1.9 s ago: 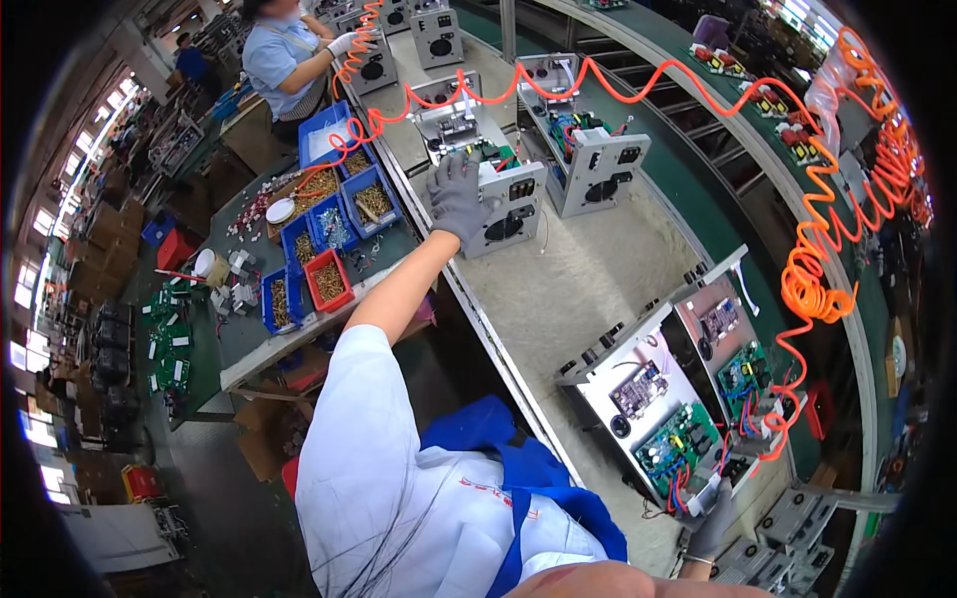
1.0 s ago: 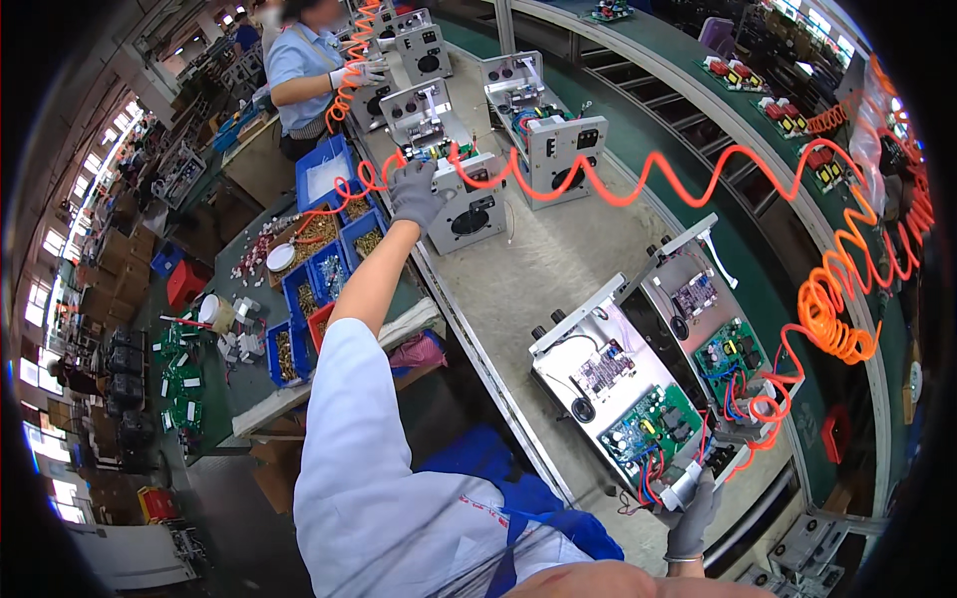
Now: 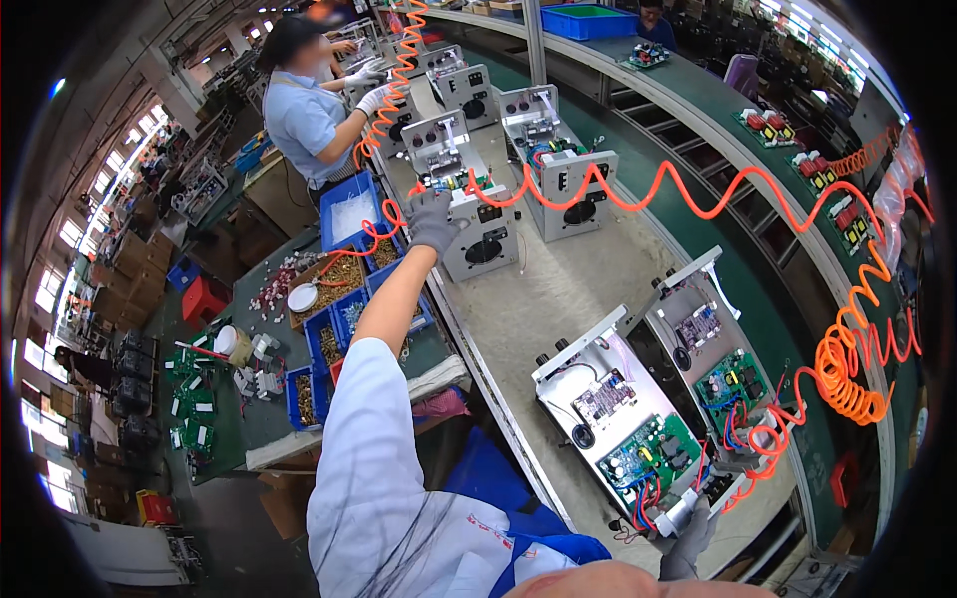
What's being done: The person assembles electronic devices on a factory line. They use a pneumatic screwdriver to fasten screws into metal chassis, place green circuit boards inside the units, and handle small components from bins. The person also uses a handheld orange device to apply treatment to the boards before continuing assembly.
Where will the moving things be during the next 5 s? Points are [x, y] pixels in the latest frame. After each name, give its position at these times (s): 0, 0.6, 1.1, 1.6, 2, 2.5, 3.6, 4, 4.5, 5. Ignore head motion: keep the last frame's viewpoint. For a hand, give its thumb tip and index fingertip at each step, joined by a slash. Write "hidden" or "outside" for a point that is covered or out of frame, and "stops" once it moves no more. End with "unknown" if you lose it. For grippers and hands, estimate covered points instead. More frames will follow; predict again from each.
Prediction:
metal chassis with green circuit board: [625, 426] [623, 432] [642, 446] [654, 441] stops
metal chassis with green circuit board: [462, 202] [456, 207] [537, 252] stops
metal chassis with small purple board: hidden hidden hidden hidden hidden hidden [815, 567] [793, 580] stops
pneumatic screwdriver with green collar and red trigger: hidden hidden hidden [911, 409] [911, 409] [911, 409] [911, 409] [911, 409] [911, 409] [910, 384]
left hand: [465, 226]/[449, 196] [455, 216]/[430, 187] [665, 420]/[684, 365] outside/[727, 594] unknown
right hand: [708, 497]/[705, 485] [707, 495]/[707, 485] [694, 481]/[694, 475] unknown

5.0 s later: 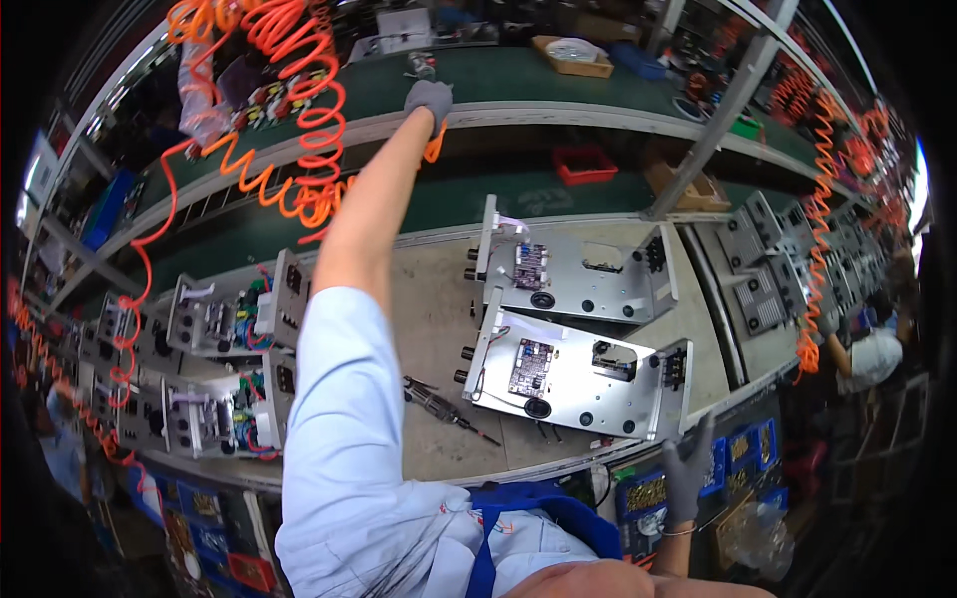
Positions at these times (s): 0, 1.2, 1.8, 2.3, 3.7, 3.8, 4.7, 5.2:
pneumatic screwdriver with green collar and red trigger: [423, 70] [677, 545] [635, 596] [631, 596] [747, 495] [758, 480] [741, 401] [736, 386]
left hand: [446, 86]/[434, 91] [626, 547]/[649, 532] [632, 522]/[650, 509] [635, 517]/[637, 511] [622, 503]/[621, 503] [620, 497]/[620, 496] [609, 404]/[621, 408] [623, 398]/[623, 413]
right hand: [673, 443]/[708, 414] [681, 557]/[699, 535] [612, 597]/[631, 582] [609, 597]/[630, 581] [707, 521]/[711, 497] [722, 502]/[726, 478] [722, 401]/[735, 360] [721, 383]/[730, 352]

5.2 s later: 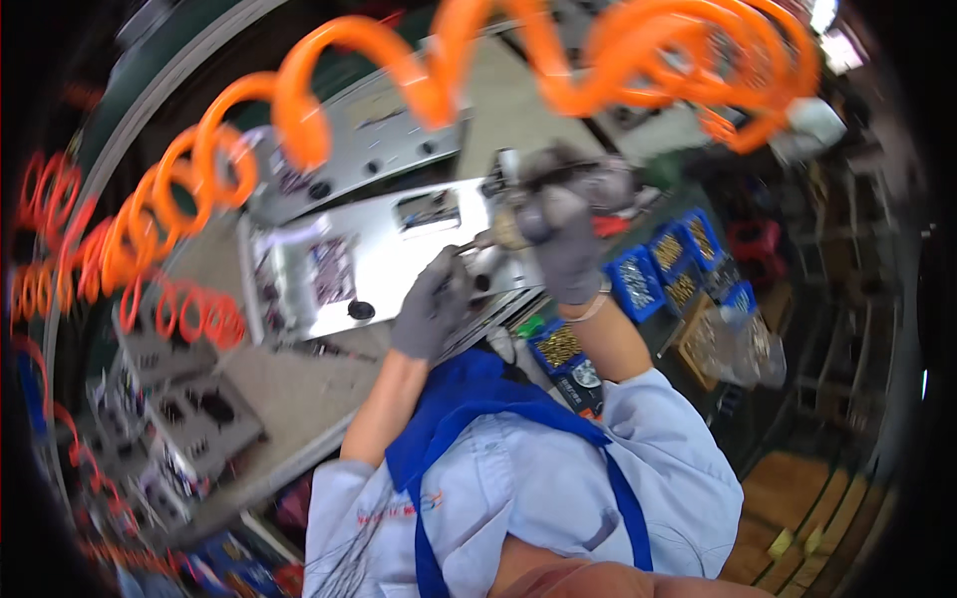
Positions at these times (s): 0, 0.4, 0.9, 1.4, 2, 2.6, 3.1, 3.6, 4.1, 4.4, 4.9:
pneumatic screwdriver with green collar and red trigger: [576, 194] [559, 166] [526, 163] [514, 169] [502, 160] [493, 159] [530, 135] [547, 123] [527, 112] [497, 105] [492, 117]
left hand: [449, 258]/[461, 276] [453, 250]/[454, 242] [464, 244]/[462, 233] [427, 236]/[432, 221] [431, 235]/[441, 230] [421, 235]/[433, 236] [427, 220]/[441, 221] [440, 193]/[451, 188] [463, 195]/[462, 190] [460, 193]/[456, 190] [411, 204]/[417, 187]
right hand: [555, 197]/[556, 147] [524, 167]/[529, 133] [496, 172]/[494, 134] [481, 174]/[483, 142] [473, 173]/[469, 144] [461, 178]/[453, 156] [499, 138]/[496, 95] [526, 115]/[530, 74] [498, 111]/[503, 82] [468, 109]/[472, 84] [458, 125]/[459, 100]

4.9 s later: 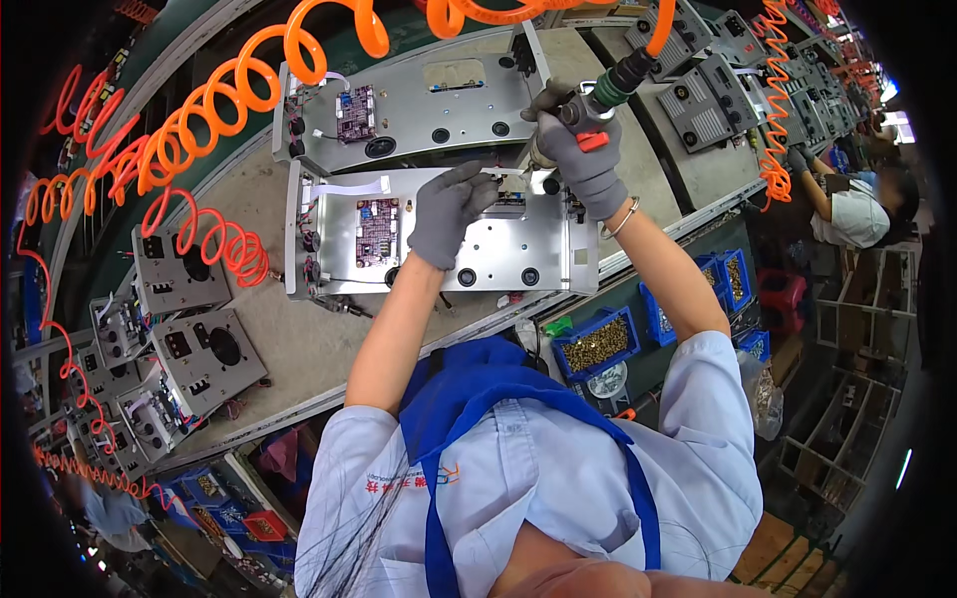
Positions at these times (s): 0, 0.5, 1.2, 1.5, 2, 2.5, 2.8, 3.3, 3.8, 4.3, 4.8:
pneumatic screwdriver with green collar and red trigger: [579, 117] [567, 113] [563, 102] [558, 110] [561, 103] [528, 76] [495, 73] [485, 85] [475, 92] [512, 107] [546, 134]
left hand: [472, 182]/[480, 165] [460, 187]/[472, 180] [457, 207]/[471, 206] [451, 195]/[467, 187] [448, 186]/[460, 184] [447, 178]/[444, 174] [450, 176]/[442, 173] [446, 219]/[449, 199] [443, 225]/[455, 215] [430, 220]/[448, 222] [434, 221]/[446, 223]
right hand: [543, 115]/[549, 91] [532, 116]/[534, 91] [531, 106]/[531, 76] [522, 106]/[522, 65] [532, 91]/[537, 54] [500, 67]/[505, 44] [462, 76]/[464, 54] [444, 104]/[446, 78] [434, 116]/[435, 91] [481, 108]/[475, 70] [517, 129]/[517, 86]

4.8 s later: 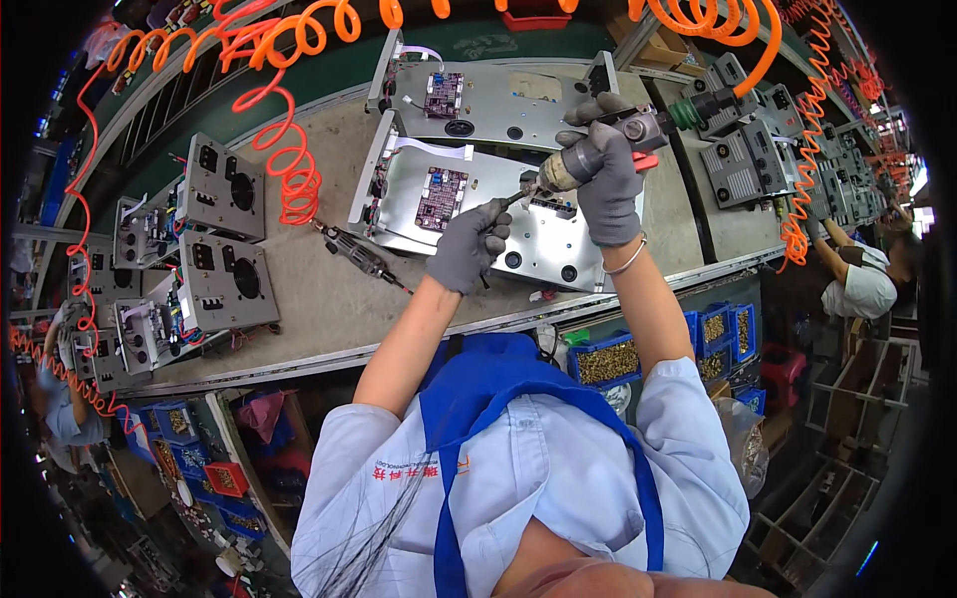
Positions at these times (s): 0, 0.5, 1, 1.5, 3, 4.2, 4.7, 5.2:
pneumatic screwdriver with green collar and red trigger: [619, 141] [620, 135] [572, 113] [560, 136] [650, 112] [608, 46] [603, 46] [635, 34]
left hand: [494, 205]/[504, 209] [497, 198]/[505, 195] [501, 214]/[495, 192] [486, 233]/[498, 223] [507, 179]/[520, 179] [532, 108]/[535, 104] [516, 90]/[525, 89] [526, 76]/[535, 84]
right hand: [598, 130]/[603, 98] [602, 116]/[608, 98] [545, 114]/[551, 93] [523, 143]/[528, 119] [626, 100]/[620, 63] [587, 35]/[596, 25] [576, 38]/[587, 30] [617, 17]/[627, 5]

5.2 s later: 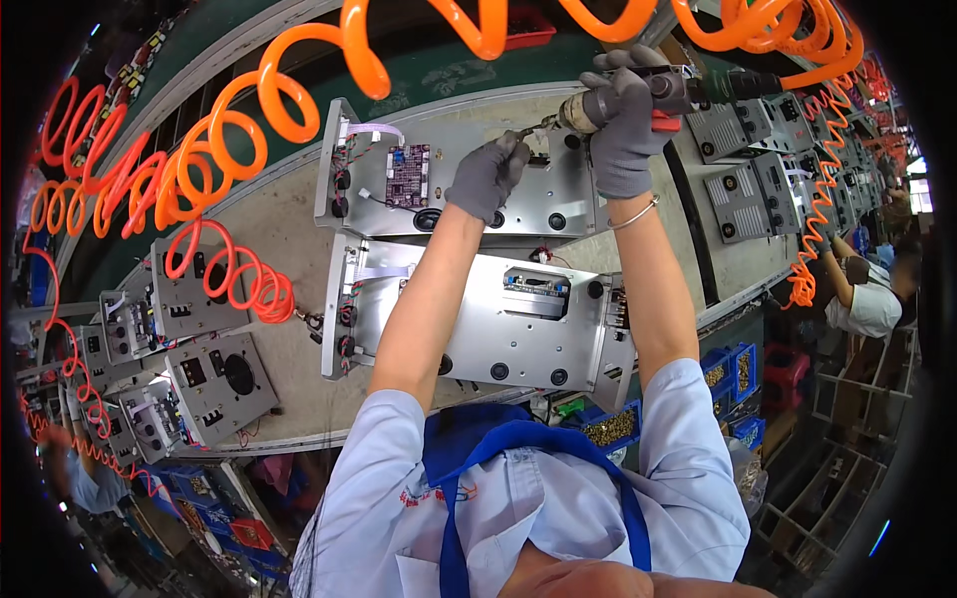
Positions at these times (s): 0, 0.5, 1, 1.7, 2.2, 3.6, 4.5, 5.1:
pneumatic screwdriver with green collar and red trigger: [646, 96] [657, 97] [646, 86] [610, 64] [595, 62] [582, 62] [508, 45] [562, 55]
left hand: [505, 133]/[516, 141] [510, 125]/[520, 128] [522, 125]/[530, 128] [541, 129]/[534, 122] [493, 125]/[504, 124] [466, 138]/[475, 136] [470, 168]/[481, 169] [454, 158]/[470, 156]
right hand: [621, 72]/[636, 51] [638, 70]/[651, 53] [632, 58]/[641, 48] [584, 49]/[601, 42] [567, 51]/[584, 43] [557, 45]/[564, 31] [477, 45]/[487, 32] [533, 43]/[532, 18]

